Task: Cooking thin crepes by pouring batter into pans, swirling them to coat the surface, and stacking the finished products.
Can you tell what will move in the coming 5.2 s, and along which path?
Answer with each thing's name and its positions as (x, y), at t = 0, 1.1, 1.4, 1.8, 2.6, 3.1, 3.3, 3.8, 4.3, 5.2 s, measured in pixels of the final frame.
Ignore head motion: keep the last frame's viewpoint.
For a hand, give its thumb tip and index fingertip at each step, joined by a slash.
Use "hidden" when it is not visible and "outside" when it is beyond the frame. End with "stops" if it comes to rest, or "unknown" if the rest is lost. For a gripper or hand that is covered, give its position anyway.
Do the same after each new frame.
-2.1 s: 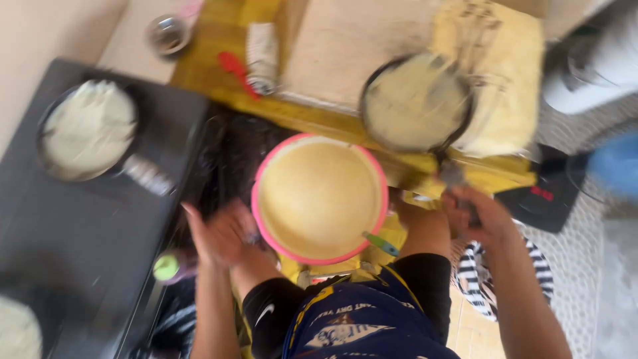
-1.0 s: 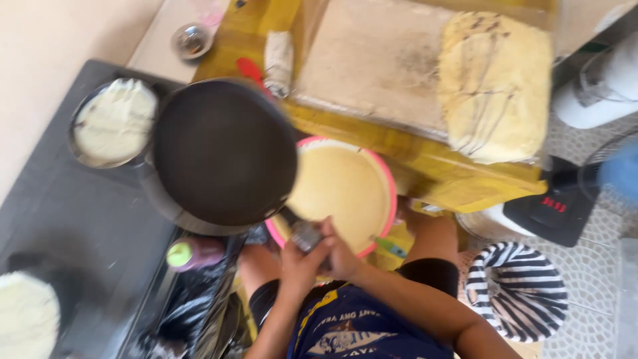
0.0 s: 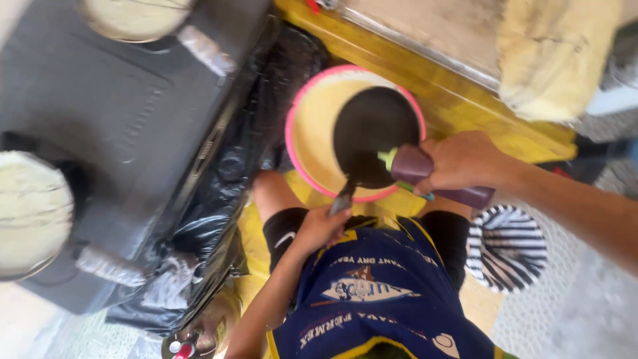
black frying pan with wrapped handle: (377, 137) (9, 128) outside (305, 126) (341, 116) (336, 109) (339, 113) (376, 92) (397, 119) (374, 115)
purple squeeze bottle with green cap: (434, 175) (258, 142) (217, 161) stops
ladle with green handle: (409, 187) (409, 187) (409, 187) (398, 182) (431, 145) (412, 113) (417, 104) (413, 127) (431, 109) (413, 167)
left hand: (348, 212)/(343, 223) (205, 245)/(212, 254) (188, 283)/(204, 265) (304, 213)/(298, 231) (320, 175)/(304, 185) (322, 161)/(320, 181) (321, 175)/(325, 191) (357, 159)/(359, 178) (363, 182)/(357, 196) (322, 173)/(297, 180)
right hand: (408, 194)/(424, 154) (256, 171)/(254, 145) (218, 191)/(218, 142) (410, 192)/(414, 190) (481, 169)/(475, 153) (472, 149)/(462, 129) (476, 143)/(467, 122) (470, 165)/(465, 142) (468, 158)/(473, 138) (446, 190)/(442, 177)

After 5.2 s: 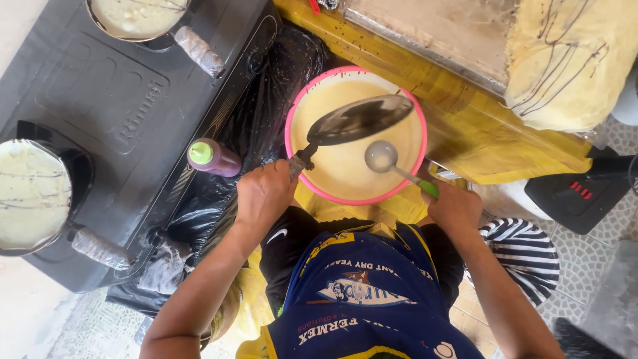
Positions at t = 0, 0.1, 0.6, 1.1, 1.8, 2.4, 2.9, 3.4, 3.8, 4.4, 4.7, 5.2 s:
black frying pan with wrapped handle: (361, 120) (366, 119) (362, 130) (361, 131) (200, 67) (40, 187) (30, 193) stops
black frying pan with wrapped handle: (27, 196) (27, 196) (27, 196) (27, 196) outside (259, 92) outside outside (348, 9) (55, 197) (245, 139) (388, 152)
purple squeeze bottle with green cap: (213, 158) (213, 158) (213, 158) (213, 158) (213, 158) (213, 158) (213, 158) (213, 158) (213, 158) (209, 157) (326, 129) (438, 200)
ladle with green handle: (405, 174) (402, 176) (393, 190) (403, 200) stops
left hand: (304, 175)/(280, 180) (307, 177)/(282, 182) (306, 182)/(291, 189) (316, 187)/(308, 194) (208, 196)/(218, 202) (74, 244)/(105, 238) (221, 242)/(274, 252) (267, 214)/(295, 231) (377, 183)/(358, 146) (183, 269)/(181, 272) (265, 235)/(261, 237) (356, 224)/(351, 223)
right hand: (435, 199)/(434, 186) (434, 201)/(427, 185) (404, 202)/(408, 195) (324, 212)/(325, 196) (15, 250)/(18, 253) (349, 185)/(318, 168) (559, 146)/(568, 144) (606, 92)/outside (413, 119)/(388, 139) (197, 179)/(211, 135) (299, 142)/(320, 104) (409, 205)/(425, 180)

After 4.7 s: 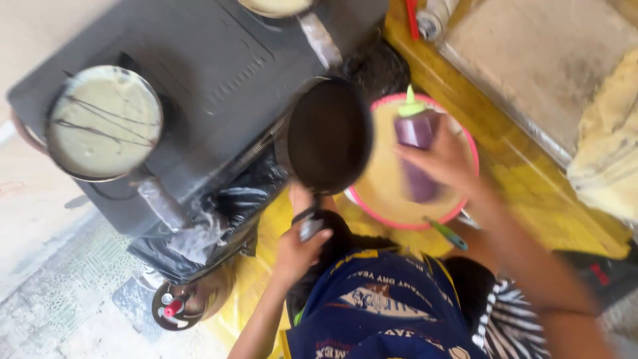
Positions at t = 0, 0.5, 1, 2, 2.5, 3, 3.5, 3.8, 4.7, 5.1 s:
black frying pan with wrapped handle: (327, 136) (461, 188) (442, 152) (373, 138) (403, 135) (436, 139) (418, 134) (438, 112) (475, 161) (434, 150)
purple squeeze bottle with green cap: (417, 150) (511, 247) (540, 185) (285, 147) stops
ladle with green handle: (445, 233) (445, 233) (445, 233) (433, 223) (508, 189) (500, 179) (518, 152) (517, 169) (535, 166) (512, 184)
left hand: (328, 233)/(318, 233) (412, 248)/(403, 245) (391, 231)/(384, 233) (343, 224)/(328, 230) (361, 197)/(339, 203) (393, 177)/(380, 193) (376, 188)/(375, 204) (407, 195)/(401, 206) (417, 216)/(404, 223) (388, 198)/(367, 196)
right hand: (393, 154)/(419, 126) (485, 245)/(501, 225) (504, 177)/(543, 154) (439, 233)/(444, 232) (539, 216)/(535, 213) (538, 224)/(535, 203) (555, 208)/(553, 184) (564, 226)/(560, 205) (553, 232)/(565, 207) (536, 235)/(537, 215)

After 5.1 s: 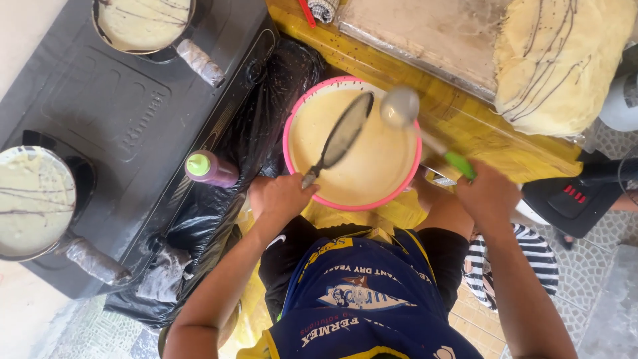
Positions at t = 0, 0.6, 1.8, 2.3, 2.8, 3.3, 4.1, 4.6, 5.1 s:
black frying pan with wrapped handle: (144, 20) (144, 20) outside outside (520, 72) (581, 15) (208, 69) (238, 77) (258, 82)
black frying pan with wrapped handle: (348, 130) (348, 135) (319, 112) (147, 9) (150, 2) stops
ladle with green handle: (429, 140) (395, 187) (404, 200) stops
thin crepe with chocolate lines: (144, 20) (144, 20) outside outside (527, 63) (547, 42) outside (563, 17) (560, 22)
left hand: (319, 188)/(302, 192) (294, 187)/(289, 192) (314, 178)/(312, 197) (192, 55)/(210, 70) (149, 64)/(193, 55) (248, 142)/(300, 162) (287, 208)/(277, 182) unknown
right hand: (465, 181)/(465, 161) (425, 202)/(419, 199) (172, 42)/(176, 52) (432, 101)/(410, 97) (518, 169)/(504, 156) (573, 117)/(603, 88) (318, 161)/(317, 184) (565, 12)/(567, 10) (561, 5)/(567, 2)

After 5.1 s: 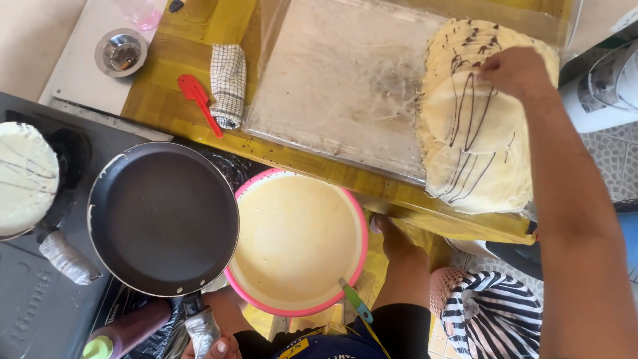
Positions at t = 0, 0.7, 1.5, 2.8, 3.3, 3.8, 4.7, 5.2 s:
black frying pan with wrapped handle: (163, 219) (37, 283) (195, 306) outside (196, 284) (242, 264) (234, 255) (237, 227)
purple squeeze bottle with green cap: (130, 330) (130, 330) (267, 338) (127, 319) stops
ladle with green handle: (354, 298) (354, 298) (354, 298) (354, 298) (341, 293) (370, 251) (287, 267) (268, 315)
left hand: (222, 339)/(219, 350) outside outside outside outside (231, 338)/(216, 349) (219, 317)/(232, 329) (249, 317)/(256, 325)
right hand: (473, 79)/(480, 72) (281, 247)/(268, 224) outside/(259, 306) (130, 348)/(125, 302) (347, 302)/(351, 283) (409, 268)/(408, 259) (363, 300)/(344, 283) (365, 356)/(338, 336)

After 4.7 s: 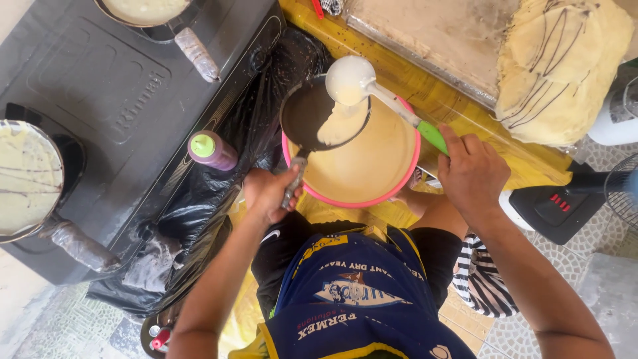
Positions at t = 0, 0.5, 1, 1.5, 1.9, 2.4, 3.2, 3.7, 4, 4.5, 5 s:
black frying pan with wrapped handle: (22, 181) (22, 181) (22, 181) (22, 181) (22, 181) (22, 181) (22, 181) (13, 169) outside (293, 90) (591, 80)
black frying pan with wrapped handle: (325, 113) (348, 74) (378, 132) (382, 125) (363, 120) (364, 126) (339, 137) (338, 122) (142, 81) (0, 192) (42, 164)
ladle with green handle: (397, 107) (391, 122) (402, 125) (428, 114) (437, 115) (398, 182) (399, 195) (399, 201) stops
left hand: (298, 165)/(302, 183) (333, 163)/(332, 176) (343, 185)/(330, 198) (342, 195)/(331, 204) (329, 183)/(313, 189) (298, 173)/(289, 186) (304, 186)/(293, 196) (257, 198)/(252, 202) (177, 195)/(197, 206) (69, 227)/(93, 231) (195, 239)/(243, 238)
right hand: (452, 150)/(443, 128) (465, 168)/(449, 147) (450, 171)/(450, 146) (476, 169)/(475, 141) (466, 169)/(473, 148) (401, 191)/(414, 189) (362, 204)/(367, 200) (37, 233)/(63, 244) (70, 223)/(55, 230) (371, 194)/(338, 173) (525, 175)/(530, 177)

